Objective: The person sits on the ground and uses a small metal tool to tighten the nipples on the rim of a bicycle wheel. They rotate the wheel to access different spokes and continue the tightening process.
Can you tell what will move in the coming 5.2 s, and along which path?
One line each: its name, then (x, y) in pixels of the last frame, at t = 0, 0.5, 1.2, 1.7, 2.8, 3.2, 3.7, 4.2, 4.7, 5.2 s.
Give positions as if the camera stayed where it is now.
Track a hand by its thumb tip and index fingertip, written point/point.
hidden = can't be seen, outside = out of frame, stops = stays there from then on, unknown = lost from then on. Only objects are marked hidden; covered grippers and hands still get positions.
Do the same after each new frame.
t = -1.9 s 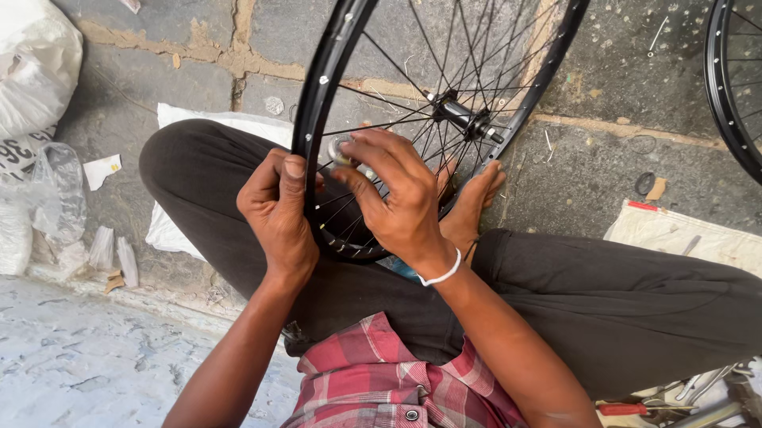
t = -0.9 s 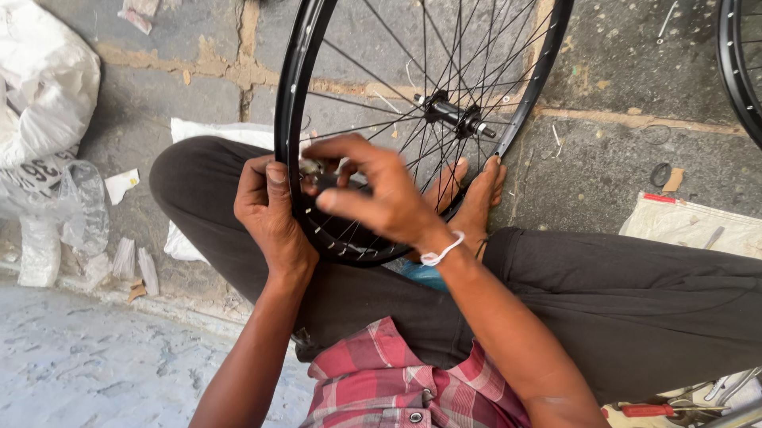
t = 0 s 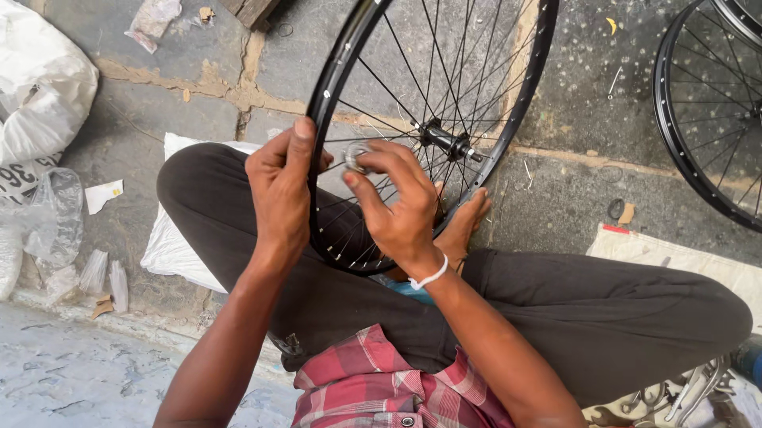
small round metal spoke wrench: (357, 158) (331, 185) (335, 183) (335, 180) (333, 181) (336, 180) (333, 181) (334, 186) (398, 174) (333, 190)
left hand: (294, 129)/(319, 159) (303, 177)/(315, 186) (302, 176)/(316, 182) (302, 174)/(317, 183) (302, 184)/(318, 182) (302, 178)/(313, 180) (304, 179)/(321, 176) (297, 176)/(317, 172) (304, 173)/(319, 194) (305, 186)/(326, 191)
right hand: (350, 169)/(364, 154) (340, 198)/(330, 182) (346, 181)/(342, 149) (338, 202)/(336, 187) (334, 187)/(344, 164) (344, 185)/(349, 166) (340, 210)/(342, 169) (342, 198)/(341, 176) (387, 185)/(400, 162) (347, 184)/(341, 177)

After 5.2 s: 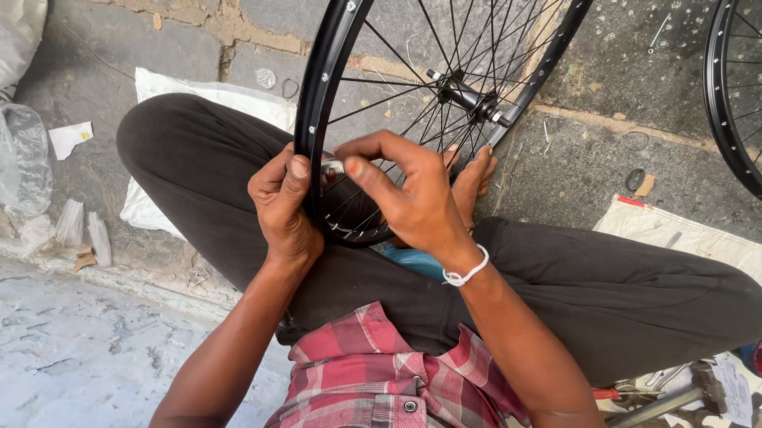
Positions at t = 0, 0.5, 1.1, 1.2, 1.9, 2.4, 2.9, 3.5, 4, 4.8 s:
small round metal spoke wrench: (332, 168) (338, 167) (336, 166) (336, 164) (356, 132) (321, 149) (329, 133) (319, 151) (326, 149) (334, 154)
left hand: (299, 162)/(323, 166) (296, 155)/(325, 160) (296, 162)/(325, 162) (297, 153)/(326, 172) (282, 149)/(308, 171) (278, 150)/(295, 150) (281, 144)/(295, 149) (282, 144)/(295, 145) (286, 132)/(295, 134) (294, 142)/(308, 147)
right hand: (349, 162)/(342, 152) (327, 202)/(322, 142) (335, 198)/(319, 143) (340, 185)/(342, 158) (345, 151)/(356, 119) (337, 160)/(325, 106) (332, 157)/(329, 123) (324, 179)/(317, 133) (317, 167)/(328, 140) (342, 154)/(349, 108)

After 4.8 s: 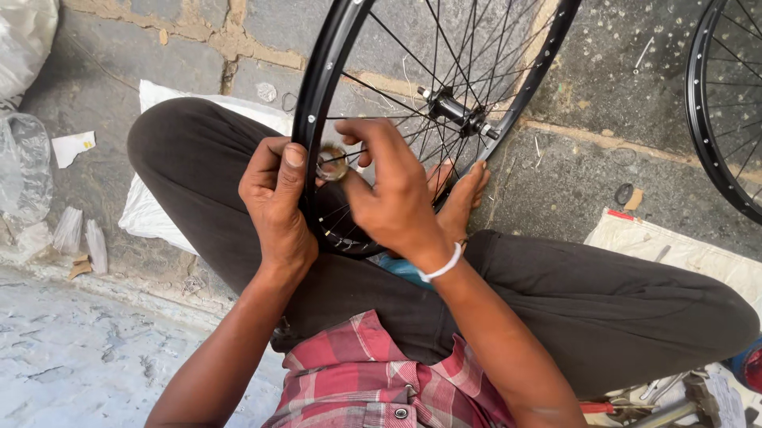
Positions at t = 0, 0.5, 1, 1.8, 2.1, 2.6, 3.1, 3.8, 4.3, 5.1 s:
black spoked bicycle wheel: (452, 111) (454, 108) (457, 105) (481, 107) (468, 110) (471, 113) (477, 113) (445, 131) (460, 115) (455, 113)
small round metal spoke wrench: (331, 162) (331, 155) (333, 152) (360, 136) (332, 162) (333, 159) (334, 146) (355, 162) (342, 176) (335, 175)
left hand: (293, 149)/(306, 155) (294, 146)/(304, 150) (297, 139)/(309, 142) (316, 133)/(323, 165) (294, 154)/(307, 164) (298, 153)/(305, 150) (301, 155)/(316, 146) (290, 121)/(322, 149) (311, 165)/(320, 169) (303, 157)/(321, 166)
right hand: (338, 162)/(347, 119) (337, 182)/(334, 162) (338, 175)/(337, 123) (359, 160)/(374, 130) (344, 184)/(338, 144) (341, 174)/(352, 159) (343, 184)/(343, 133) (353, 181)/(366, 164) (343, 187)/(345, 166) (340, 206)/(330, 179)

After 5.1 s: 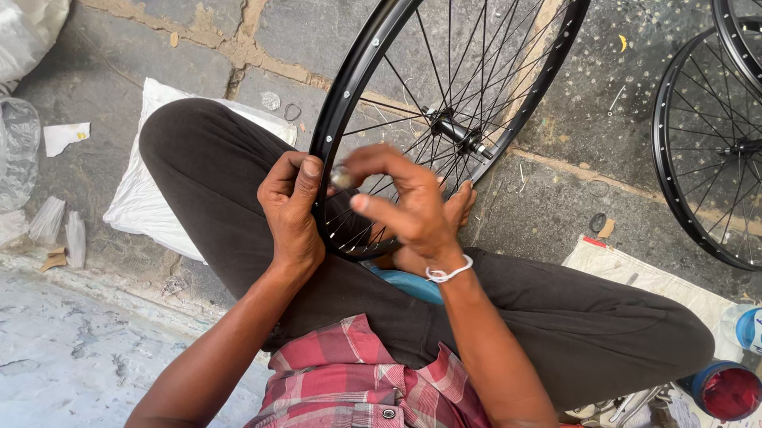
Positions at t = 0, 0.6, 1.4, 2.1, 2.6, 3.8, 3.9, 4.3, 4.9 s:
small round metal spoke wrench: (341, 177) (348, 165) (341, 145) (343, 147) (343, 144) (357, 138) (358, 138) (361, 141) (365, 147)
left hand: (310, 159)/(324, 169) (316, 146)/(320, 153) (308, 132)/(313, 140) (317, 136)/(326, 137) (312, 126)/(317, 140) (333, 142)/(336, 140) (328, 140)/(333, 136) (333, 140)/(343, 138) (331, 138)/(336, 132)
right hand: (343, 207)/(336, 180) (348, 203)/(348, 156) (345, 159)/(345, 123) (347, 151)/(353, 120) (339, 170)/(334, 125) (353, 164)/(374, 121) (343, 164)/(355, 115) (349, 167)/(354, 131) (357, 170)/(373, 152)

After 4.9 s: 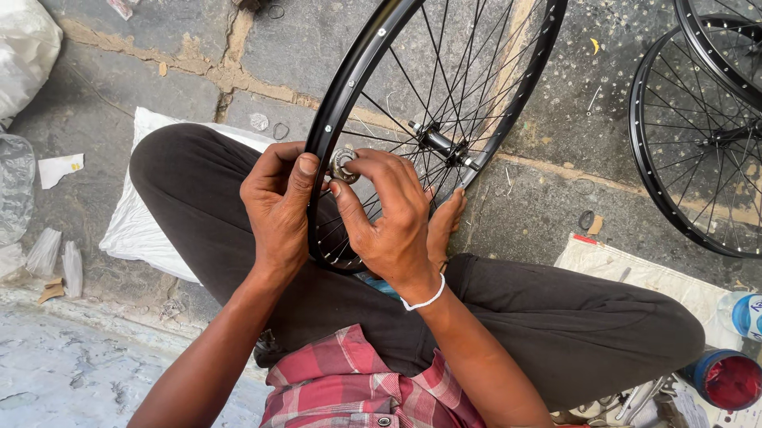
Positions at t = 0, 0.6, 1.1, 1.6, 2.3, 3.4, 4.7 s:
small round metal spoke wrench: (344, 164) (331, 169) (334, 171) (333, 168) (340, 178) (367, 156) (326, 165)
left hand: (311, 158)/(317, 151) (302, 156)/(312, 163) (302, 154)/(310, 159) (303, 154)/(313, 172) (313, 162)/(319, 162) (326, 140)/(326, 176) (284, 159)/(299, 167)
right hand: (338, 187)/(352, 168) (340, 185)/(335, 166) (342, 176)/(346, 128) (350, 184)/(347, 155) (348, 174)/(343, 145) (363, 173)/(383, 144) (333, 172)/(341, 153)

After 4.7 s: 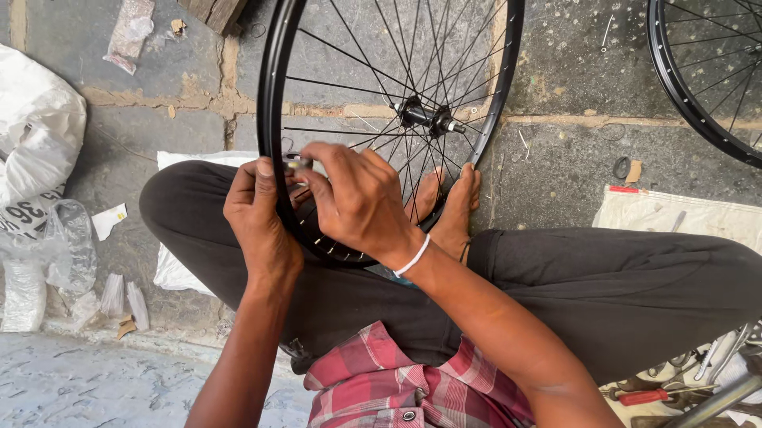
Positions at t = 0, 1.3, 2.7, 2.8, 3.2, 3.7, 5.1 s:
small round metal spoke wrench: (298, 164) (305, 165) (311, 147) (342, 147) (317, 188) (328, 187) (333, 141)
left hand: (260, 167)/(279, 172) (280, 163)/(306, 147) (235, 124)/(293, 138) (265, 107)/(297, 149) (286, 184)/(300, 189) (290, 181)/(309, 181) (276, 152)/(290, 168)
right hand: (306, 170)/(309, 150) (305, 170)/(314, 152) (318, 174)/(325, 160) (338, 169)/(349, 150) (326, 209)/(314, 172) (351, 190)/(337, 145) (331, 160)/(332, 132)

